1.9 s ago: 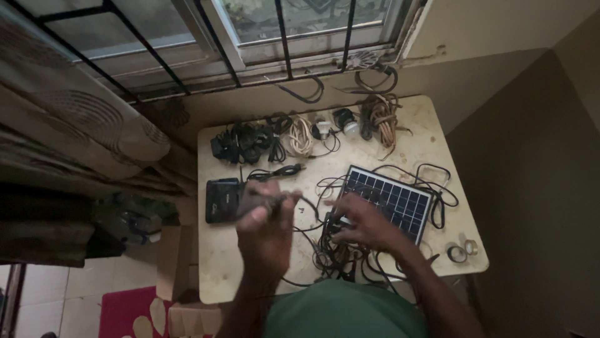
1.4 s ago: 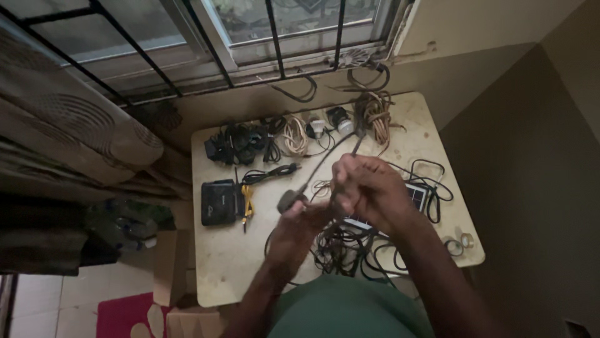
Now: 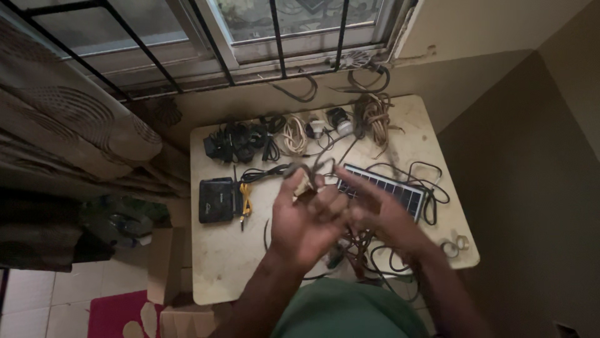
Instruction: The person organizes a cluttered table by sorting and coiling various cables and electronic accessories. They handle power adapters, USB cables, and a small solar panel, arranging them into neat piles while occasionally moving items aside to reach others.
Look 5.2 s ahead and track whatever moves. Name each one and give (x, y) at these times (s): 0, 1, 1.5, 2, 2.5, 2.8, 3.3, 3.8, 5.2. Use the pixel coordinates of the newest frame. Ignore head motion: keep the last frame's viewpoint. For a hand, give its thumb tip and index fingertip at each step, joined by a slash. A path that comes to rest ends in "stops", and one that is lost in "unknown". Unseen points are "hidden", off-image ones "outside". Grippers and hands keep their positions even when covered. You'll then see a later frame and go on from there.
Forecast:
black power cord with large plug: (314, 180) (339, 208) (347, 205) (329, 218) (321, 216) (320, 215) (334, 225) (313, 216) (326, 229)
left hand: (298, 174)/(316, 188) (337, 211)/(342, 224) (325, 222)/(324, 224) (324, 229)/(318, 207) (323, 238)/(309, 214) (319, 243)/(327, 206) (335, 220)/(345, 222) (295, 190)/(302, 194) (339, 182)/(334, 197)
right hand: (351, 210)/(342, 176) (394, 181)/(381, 177) (422, 170)/(402, 169) (380, 221)/(377, 223) (346, 207)/(351, 178) (350, 189)/(356, 179) (356, 186)/(356, 182) (361, 193)/(361, 189) (373, 238)/(357, 234)

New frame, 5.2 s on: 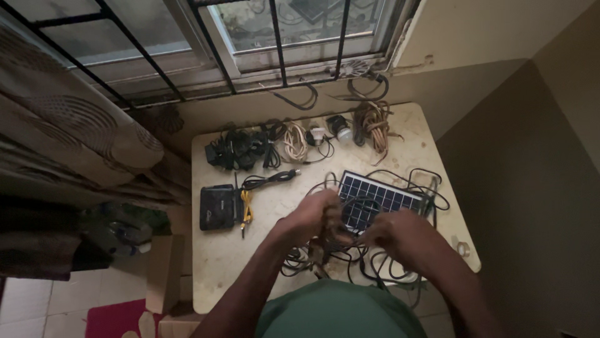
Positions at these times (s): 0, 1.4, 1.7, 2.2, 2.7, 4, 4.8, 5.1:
black power cord with large plug: (328, 235) (343, 223) (345, 224) (323, 208) (344, 225) (343, 203) (317, 199) (336, 208)
left hand: (341, 188)/(336, 203) (338, 199)/(349, 213) (349, 202)/(358, 211) (307, 171)/(317, 188) (344, 191)/(358, 224) (361, 195)/(356, 200) (302, 157)/(308, 171) (341, 170)/(339, 193)
right hand: (374, 244)/(359, 240) (355, 216)/(348, 215) (350, 223)/(351, 219) (337, 254)/(323, 251) (355, 242)/(369, 230) (356, 216)/(354, 211) (357, 238)/(356, 229) (367, 235)/(357, 237)

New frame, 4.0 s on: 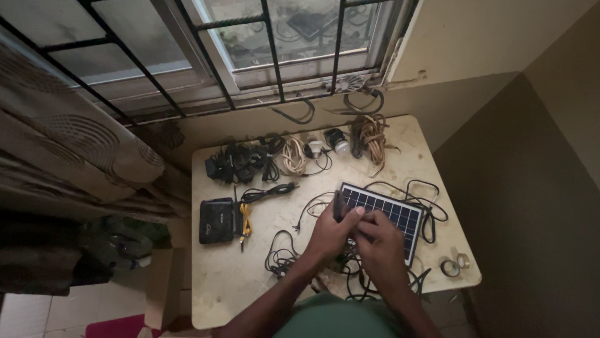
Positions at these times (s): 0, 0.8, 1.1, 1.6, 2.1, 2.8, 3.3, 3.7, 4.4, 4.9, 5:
black power cord with large plug: (341, 216) (316, 212) (335, 221) (346, 211) (343, 184) (344, 201) (333, 192) (335, 187) (317, 199) (333, 213) (339, 215)
left hand: (360, 209)/(354, 213) (302, 171)/(307, 185) (340, 183)/(337, 206) (354, 162)/(353, 201) (339, 143)/(343, 149) (357, 172)/(358, 198) (350, 169)/(348, 191) (348, 171)/(359, 177) (298, 156)/(309, 172) (327, 160)/(338, 194) (331, 170)/(351, 202)
right hand: (354, 229)/(353, 224) (356, 251)/(355, 243) (365, 249)/(356, 251) (356, 199)/(360, 172) (374, 158)/(366, 145) (386, 149)/(388, 148) (357, 175)/(358, 170) (351, 188)/(352, 184) (348, 232)/(344, 217) (339, 250)/(327, 245) (340, 243)/(332, 234)

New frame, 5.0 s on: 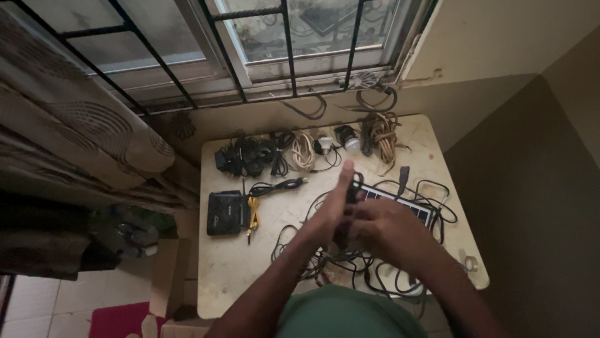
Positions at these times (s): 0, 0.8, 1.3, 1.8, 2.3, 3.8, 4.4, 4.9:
black power cord with large plug: (349, 211) (374, 225) (374, 221) (373, 217) (377, 209) (362, 203) (359, 197) (359, 196)
left hand: (343, 166)/(361, 199) (381, 263)/(383, 250) (380, 248)/(368, 247) (373, 238)/(367, 212) (368, 224)/(368, 220) (363, 197)/(354, 189) (353, 188)/(351, 188) (352, 190)/(355, 189)
right hand: (349, 240)/(342, 230) (385, 199)/(378, 194) (396, 206)/(380, 196) (402, 206)/(385, 197) (389, 196)/(381, 192) (378, 198)/(380, 191) (381, 193)/(384, 172) (371, 198)/(371, 186)

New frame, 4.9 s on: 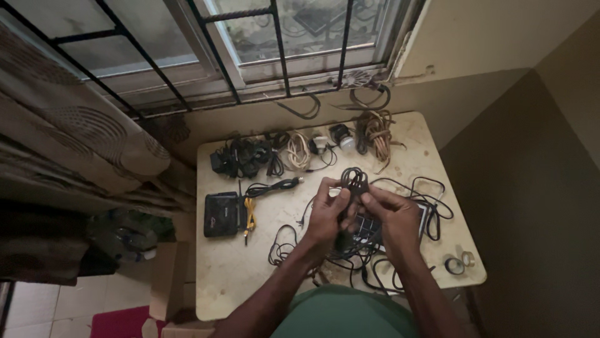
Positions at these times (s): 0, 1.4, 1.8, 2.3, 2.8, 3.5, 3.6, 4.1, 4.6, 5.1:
black power cord with large plug: (352, 195) (358, 202) (364, 205) (361, 222) (334, 213) (287, 200) (282, 200) (282, 195) (282, 190) (285, 197)
left hand: (345, 190)/(348, 188) (354, 208)/(352, 201) (361, 213)/(361, 206) (358, 231)/(359, 222) (320, 224)/(335, 213) (270, 217)/(272, 198) (264, 216)/(268, 201) (257, 206)/(263, 199) (253, 205)/(259, 195) (286, 254)/(293, 245)
right hand: (364, 197)/(364, 185) (369, 209)/(371, 204) (389, 213)/(390, 195) (369, 204)/(362, 210) (349, 196)/(343, 200) (308, 193)/(309, 187) (303, 196)/(306, 190) (311, 190)/(306, 174) (330, 184)/(327, 177) (348, 217)/(347, 208)

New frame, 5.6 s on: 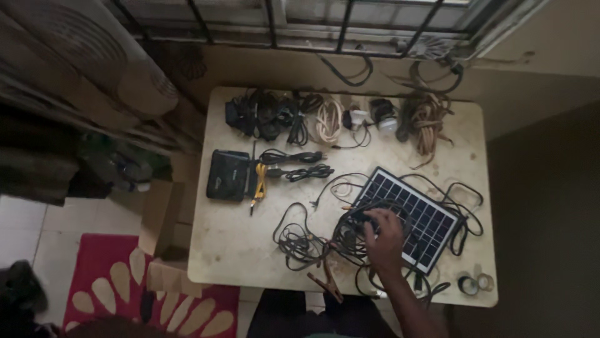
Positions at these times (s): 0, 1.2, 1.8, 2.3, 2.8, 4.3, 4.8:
thin black cable: (334, 181) (344, 175) (395, 176) (453, 189) (343, 22) (366, 57) (344, 187)
left hand: (314, 251)/(321, 235) (328, 242)/(329, 240) (361, 222)/(354, 176) (449, 170)/(460, 191) (356, 73)/(401, 149) (391, 110)/(411, 148) (383, 172)/(380, 179)
right hand: (367, 223)/(368, 213) (364, 188)/(373, 177) (425, 212)/(423, 197) (511, 231)/(487, 195) (445, 220)/(434, 227) (401, 204)/(392, 216) (373, 220)/(367, 204)

